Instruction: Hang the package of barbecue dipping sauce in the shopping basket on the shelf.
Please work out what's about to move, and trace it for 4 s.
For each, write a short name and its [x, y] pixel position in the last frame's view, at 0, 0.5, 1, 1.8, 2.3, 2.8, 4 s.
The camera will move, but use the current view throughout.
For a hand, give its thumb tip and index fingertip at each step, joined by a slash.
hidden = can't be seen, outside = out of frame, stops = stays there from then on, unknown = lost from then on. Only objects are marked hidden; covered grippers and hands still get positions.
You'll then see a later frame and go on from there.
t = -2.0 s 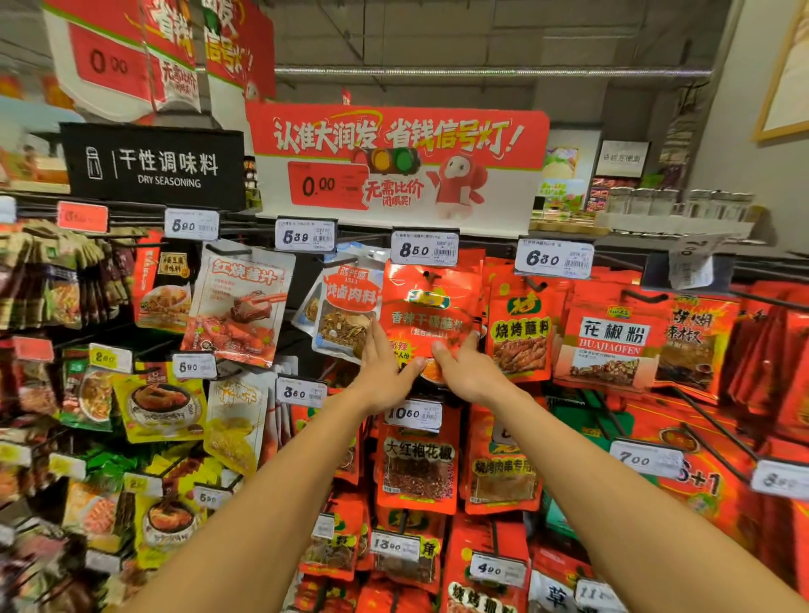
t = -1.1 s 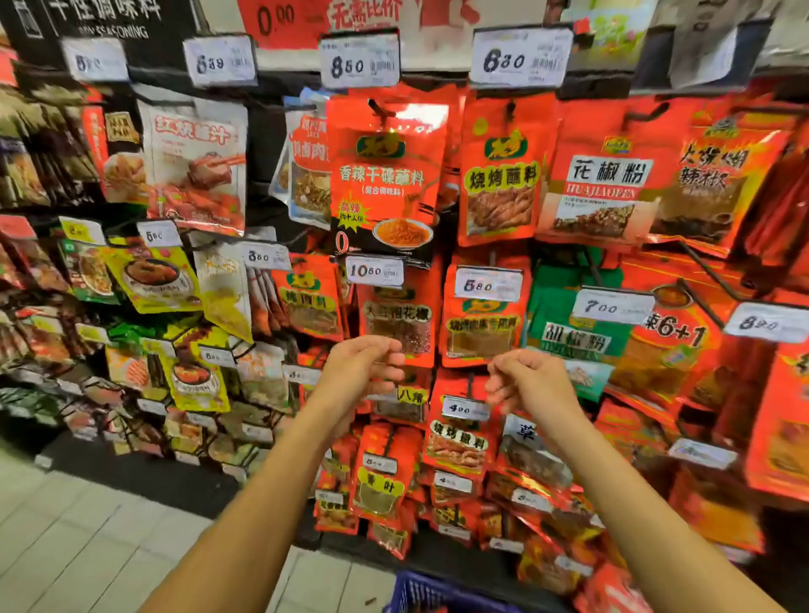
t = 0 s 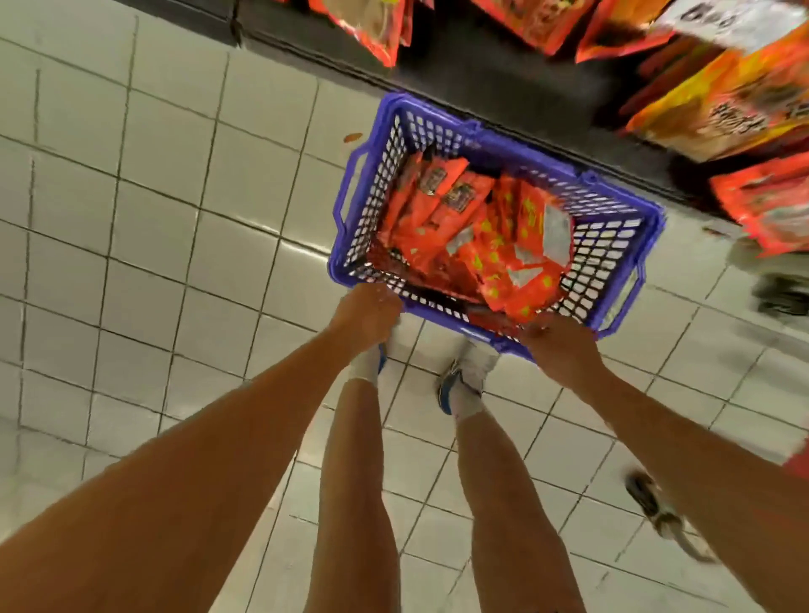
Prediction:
orange barbecue dipping sauce packet: hidden [422, 278] [423, 243] [428, 218] hidden hidden hidden
orange barbecue dipping sauce packet: [544, 225] [544, 225] [539, 218] [600, 242] hidden hidden hidden
left hand: [391, 304]/[399, 315] [388, 297]/[399, 259] [404, 249]/[407, 243] [404, 170]/[427, 193] unknown
right hand: [525, 329]/[522, 345] [446, 300]/[451, 305] [517, 248]/[546, 221] [692, 128]/[651, 150] unknown

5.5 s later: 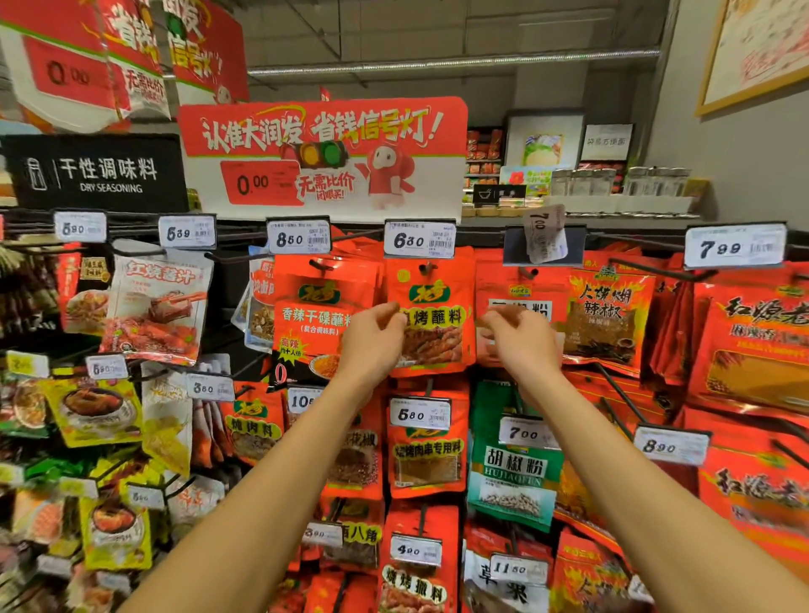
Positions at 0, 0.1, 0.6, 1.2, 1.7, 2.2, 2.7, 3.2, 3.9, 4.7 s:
orange barbecue dipping sauce packet: hidden hidden hidden hidden outside outside outside outside outside [380, 415]
orange barbecue dipping sauce packet: hidden hidden hidden hidden hidden hidden outside outside outside [476, 405]
left hand: [398, 313]/[396, 303] [390, 324]/[406, 324] [384, 521]/[401, 532] outside outside outside outside outside outside [354, 381]/[360, 379]
right hand: [489, 312]/[484, 314] [498, 328]/[486, 335] [519, 547]/[513, 563] outside outside outside outside outside outside [487, 345]/[481, 358]

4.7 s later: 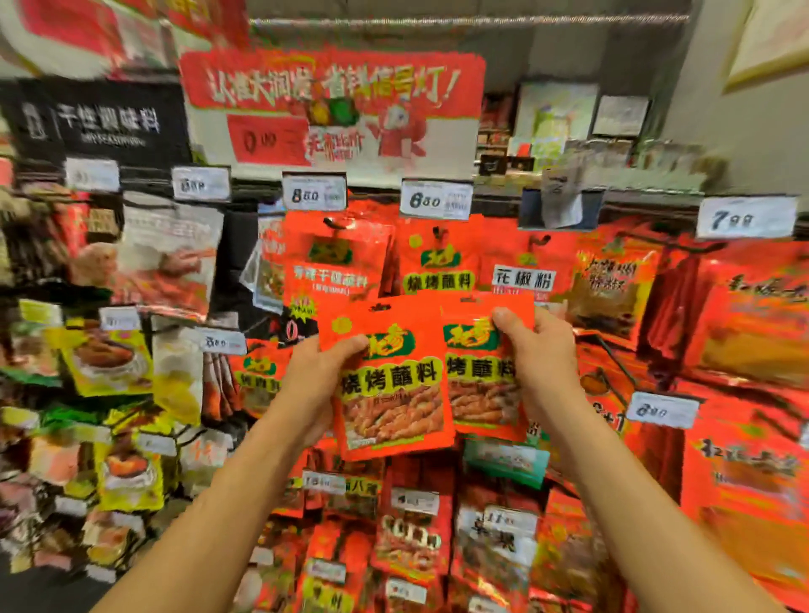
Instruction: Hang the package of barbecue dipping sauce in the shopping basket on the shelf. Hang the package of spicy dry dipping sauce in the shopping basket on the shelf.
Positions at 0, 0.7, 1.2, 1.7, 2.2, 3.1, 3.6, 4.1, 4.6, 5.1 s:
orange barbecue dipping sauce packet: [388, 375] [396, 332] [436, 301] [441, 294] [443, 284] [436, 307] stops
orange barbecue dipping sauce packet: [483, 367] [452, 290] [452, 294] [460, 297] hidden hidden hidden hidden hidden hidden
left hand: [366, 340]/[372, 337] [377, 270]/[378, 278] [421, 236]/[419, 243] [409, 266]/[402, 267] [411, 269]/[407, 272] [381, 539]/[393, 542] outside outside outside outside
right hand: [497, 310]/[490, 322] [461, 232]/[458, 253] [474, 236]/[473, 258] [472, 261]/[477, 284] [474, 270]/[475, 278] [507, 546]/[499, 555] outside outside outside outside

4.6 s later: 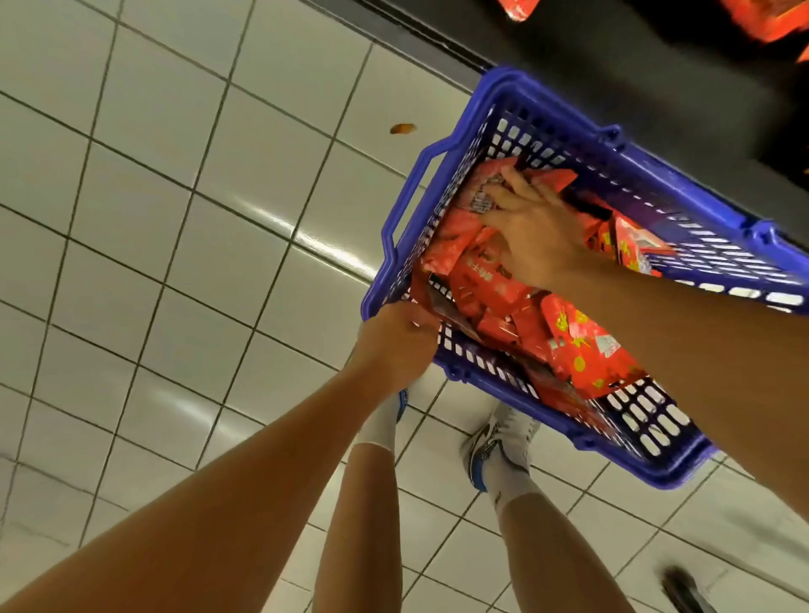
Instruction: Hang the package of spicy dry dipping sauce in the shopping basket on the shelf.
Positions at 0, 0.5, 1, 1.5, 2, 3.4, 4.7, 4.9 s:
red spicy dry dipping sauce packet: [470, 215] [463, 263] hidden hidden hidden hidden hidden hidden
red spicy dry dipping sauce packet: [493, 221] [582, 263] hidden hidden hidden hidden hidden hidden
left hand: [429, 325]/[437, 335] [474, 282]/[479, 260] unknown
right hand: [498, 249]/[477, 216] [603, 202]/[602, 226] unknown

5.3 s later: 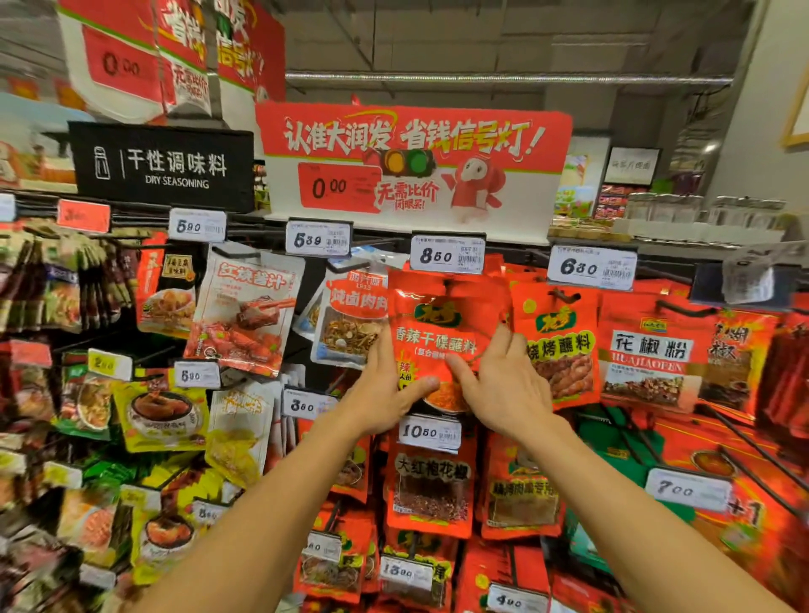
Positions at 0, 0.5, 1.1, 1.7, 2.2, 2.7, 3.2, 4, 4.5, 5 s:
left hand: [439, 376]/[393, 315] [426, 353]/[408, 311] [430, 361]/[399, 315] [434, 500]/[450, 511] outside outside outside outside outside outside
right hand: [449, 353]/[499, 324] [452, 352]/[480, 348] [473, 352]/[490, 359] [548, 528]/[550, 548] outside outside outside outside outside outside

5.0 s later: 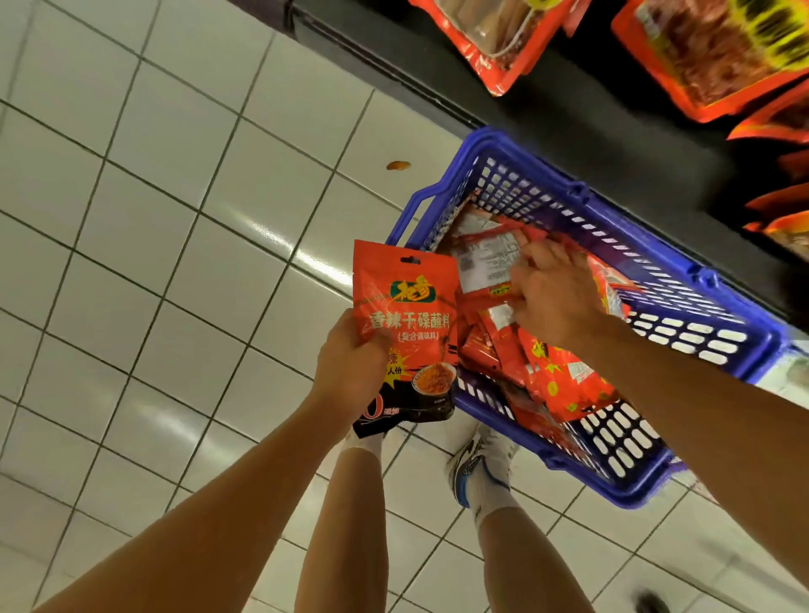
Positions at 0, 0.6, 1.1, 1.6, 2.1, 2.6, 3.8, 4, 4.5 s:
red spicy dry dipping sauce packet: [404, 335] [400, 288] hidden hidden hidden hidden hidden hidden hidden
red and white Sichuan pepper powder packet: [493, 263] outside hidden hidden hidden hidden hidden hidden hidden
left hand: [390, 321]/[395, 310] [295, 331]/[301, 249] unknown

